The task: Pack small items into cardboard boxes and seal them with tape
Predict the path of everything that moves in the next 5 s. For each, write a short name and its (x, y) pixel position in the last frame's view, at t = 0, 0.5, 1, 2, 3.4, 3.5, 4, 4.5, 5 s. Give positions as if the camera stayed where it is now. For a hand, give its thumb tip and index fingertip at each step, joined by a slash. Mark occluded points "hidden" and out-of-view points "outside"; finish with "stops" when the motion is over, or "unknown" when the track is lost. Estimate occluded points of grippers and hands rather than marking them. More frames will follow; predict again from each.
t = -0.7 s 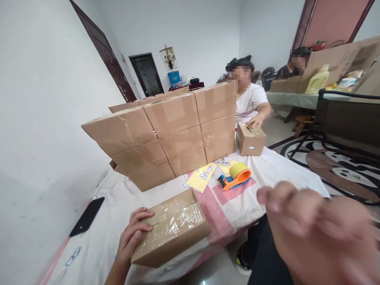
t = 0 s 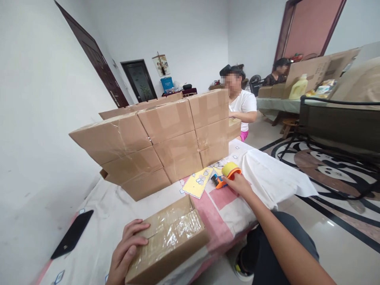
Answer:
small taped cardboard box: (167, 239) (167, 239) (167, 239) (167, 235) (162, 228) stops
orange and blue tape dispenser with yellowish tape roll: (227, 176) (225, 174) (234, 171) (235, 174) (227, 222) (226, 213) (237, 200) (234, 206) (231, 208)
left hand: (136, 246)/(145, 245) (136, 246)/(145, 245) (135, 245)/(145, 244) (167, 258)/(166, 230) (230, 236)/(231, 247) (229, 232)/(230, 245) (236, 240)/(237, 251) (229, 237)/(221, 256) (230, 237)/(219, 255)
right hand: (222, 176)/(230, 180) (225, 172)/(227, 175) (238, 166)/(236, 165) (237, 163)/(236, 162) unknown

